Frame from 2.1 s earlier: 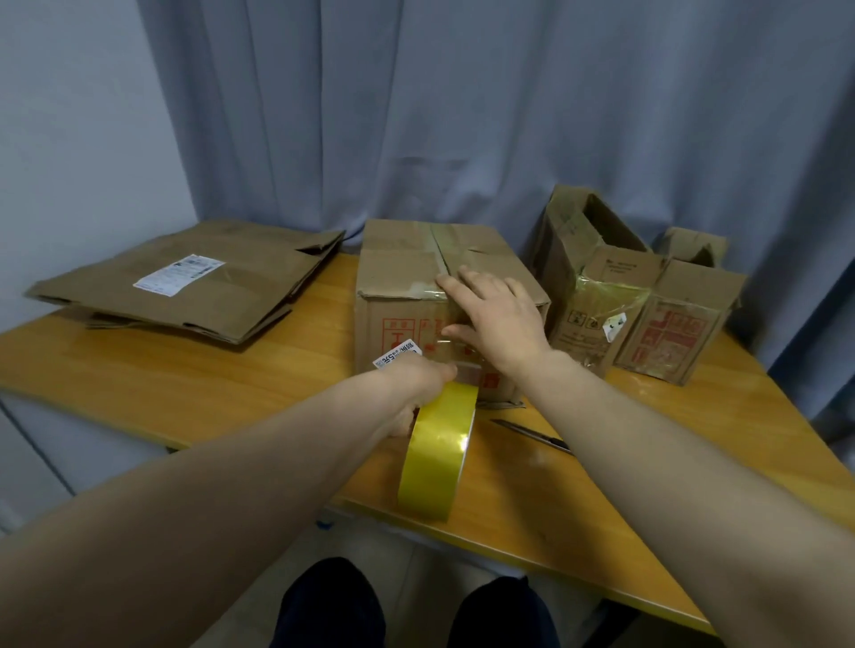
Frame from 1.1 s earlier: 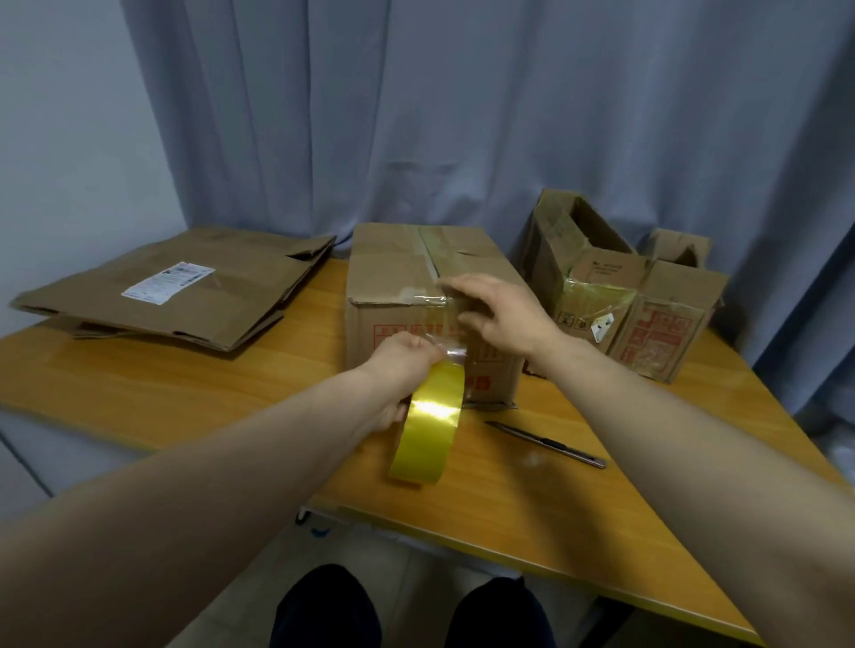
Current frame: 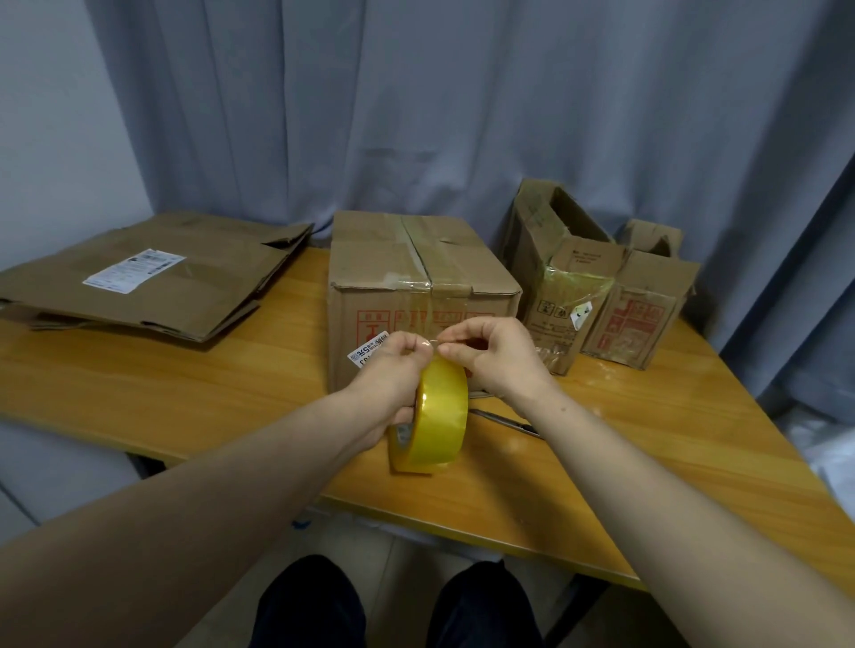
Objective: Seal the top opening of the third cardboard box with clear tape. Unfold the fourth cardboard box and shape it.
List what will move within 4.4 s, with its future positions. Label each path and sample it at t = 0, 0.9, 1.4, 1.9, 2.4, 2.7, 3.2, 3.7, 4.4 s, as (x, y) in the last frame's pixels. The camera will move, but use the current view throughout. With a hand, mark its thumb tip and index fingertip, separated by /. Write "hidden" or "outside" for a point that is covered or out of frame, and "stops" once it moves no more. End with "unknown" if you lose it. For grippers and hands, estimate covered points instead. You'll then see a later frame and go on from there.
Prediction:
yellowish packing tape roll: (432, 412) (493, 413) (678, 430) (661, 428) (645, 426) stops
left hand: (429, 341)/(437, 351) (481, 334)/(484, 355) (455, 278)/(463, 256) (447, 298)/(447, 254) (413, 272)/(431, 261) (414, 282)/(431, 265) (423, 303)/(407, 273) (408, 281)/(400, 260) (392, 273)/(401, 271)
right hand: (438, 342)/(434, 335) (476, 337)/(477, 367) (632, 422)/(649, 400) (437, 305)/(439, 255) (435, 278)/(434, 253) (408, 357)/(413, 299) (397, 244)/(409, 244) (382, 242)/(391, 229) (389, 375)/(413, 333)

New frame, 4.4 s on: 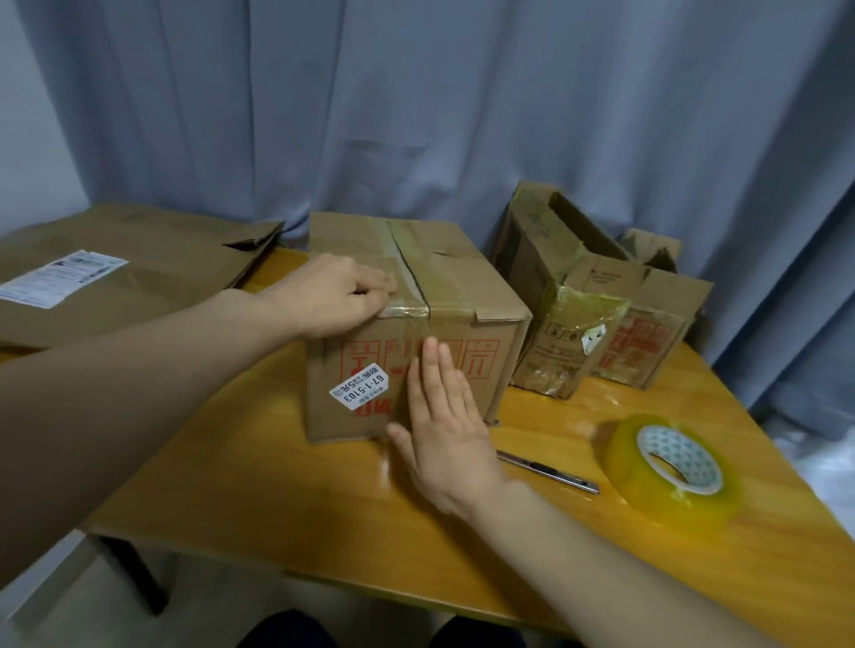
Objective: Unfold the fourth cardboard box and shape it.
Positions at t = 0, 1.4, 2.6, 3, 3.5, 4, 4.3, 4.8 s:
wide cardboard box with red print: (412, 327) (360, 306) (340, 327) (299, 254) (321, 296) (226, 248) (275, 290) (258, 281)
left hand: (392, 295)/(399, 288) (258, 265)/(250, 275) (227, 248)/(210, 265) (250, 88)/(267, 139) (246, 208)/(219, 216) (320, 214)/(271, 166) (267, 258)/(263, 225) (184, 190)/(122, 154)
right hand: (386, 417)/(412, 361) (445, 293)/(441, 284) (334, 336)/(324, 276) (340, 317)/(379, 258) (308, 245)/(327, 207) (367, 308)/(360, 295) (376, 237)/(401, 188) (266, 239)/(315, 192)

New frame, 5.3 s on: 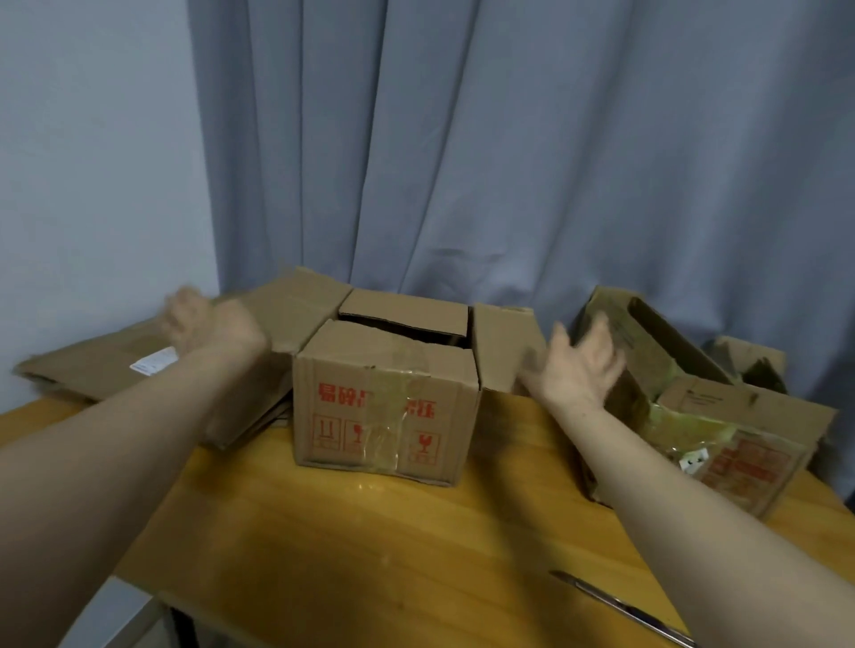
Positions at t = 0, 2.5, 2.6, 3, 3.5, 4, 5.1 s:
wide cardboard box with red print: (390, 387) (432, 392) (427, 395) (427, 377) (429, 378) (450, 394) (503, 395)
right hand: (522, 369)/(561, 319) (511, 335)/(544, 320) (470, 333)/(502, 315) (484, 300)/(489, 300) (492, 268)/(510, 244) (531, 329)/(601, 314) (586, 417)/(611, 381)

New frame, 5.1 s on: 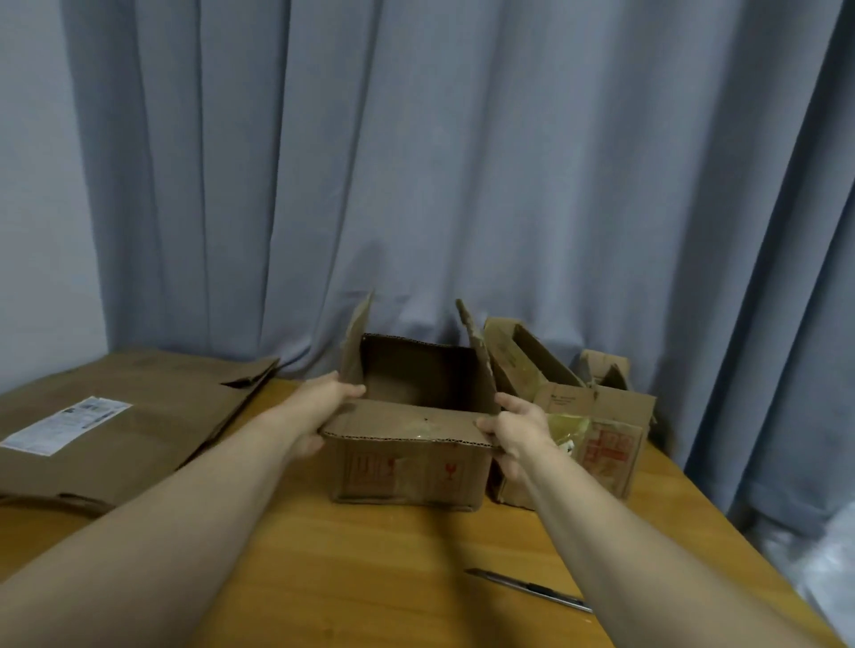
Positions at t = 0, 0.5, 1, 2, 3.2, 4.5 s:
plain cardboard box with white shipping label: (107, 425) (107, 425) (84, 410) (206, 361) (228, 465) (193, 468)
right hand: (478, 427)/(496, 396) (271, 443)/(243, 417) (206, 474)/(203, 467) (251, 286)/(257, 278) (401, 287)/(390, 290) (305, 310)/(328, 325)

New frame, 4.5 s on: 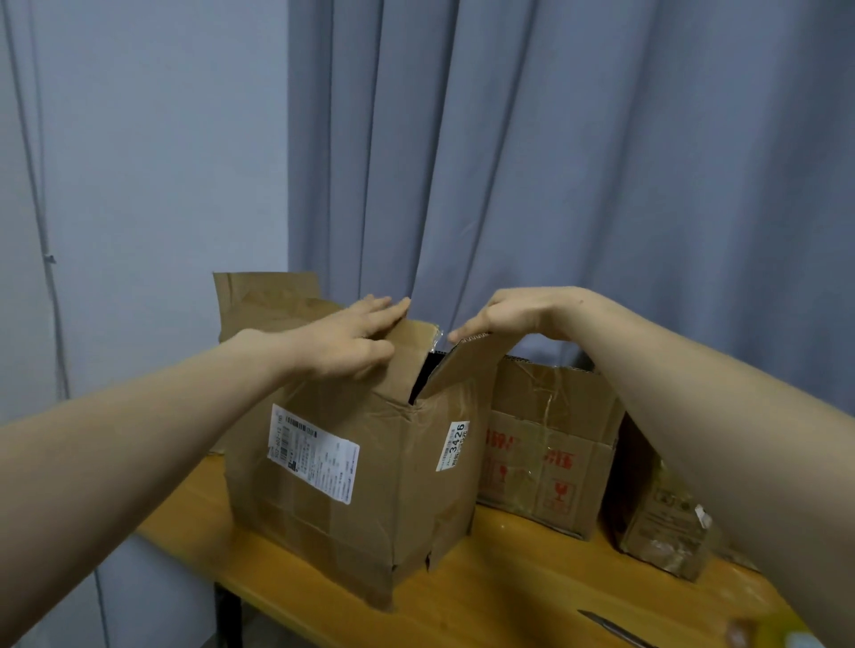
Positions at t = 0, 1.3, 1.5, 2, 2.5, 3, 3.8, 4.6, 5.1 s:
plain cardboard box with white shipping label: (354, 448) (349, 434) (334, 438) (335, 430) (351, 436) (328, 438) (315, 419) (321, 414) (322, 403)
left hand: (400, 349)/(412, 300) (431, 373)/(405, 327) (425, 374)/(396, 336) (433, 319)/(379, 331) (392, 321)/(359, 313) (340, 303)/(338, 307) (317, 263)/(307, 303) (243, 286)/(250, 275) (237, 275)/(252, 266)
right hand: (445, 331)/(461, 345) (455, 317)/(454, 313) (452, 315)/(448, 314) (452, 305)/(459, 314) (462, 319)/(461, 308) (307, 392)/(352, 393) (412, 369)/(410, 352) (432, 315)/(425, 301) (430, 271)/(418, 256)

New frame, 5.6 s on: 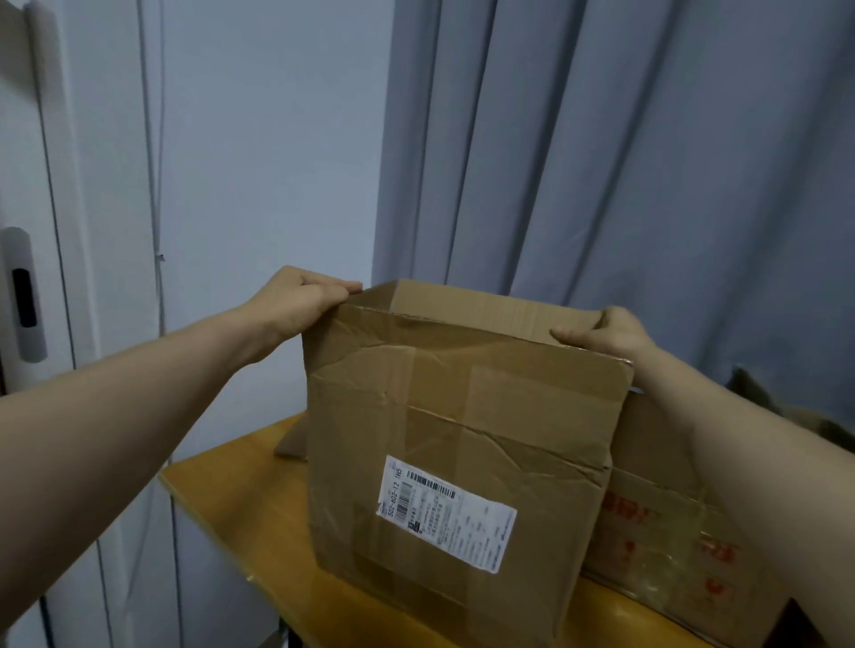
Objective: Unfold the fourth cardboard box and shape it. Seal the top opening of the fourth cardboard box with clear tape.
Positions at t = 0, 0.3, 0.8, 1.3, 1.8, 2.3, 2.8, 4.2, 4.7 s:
plain cardboard box with white shipping label: (457, 470) (451, 466) (441, 489) (440, 495) (450, 501) (444, 514) (446, 537) (544, 527) (544, 527)
left hand: (351, 289)/(368, 283) (384, 283)/(376, 309) (380, 349)/(351, 291) (452, 362)/(443, 357) (414, 356)/(396, 350) (406, 364)/(383, 355) (405, 379)/(380, 365) outside outside
right hand: (547, 330)/(584, 340) (561, 299)/(556, 314) (582, 294)/(542, 377) (533, 375)/(537, 389) (542, 464)/(544, 391) (545, 424)/(540, 397) (549, 454)/(551, 424) outside outside

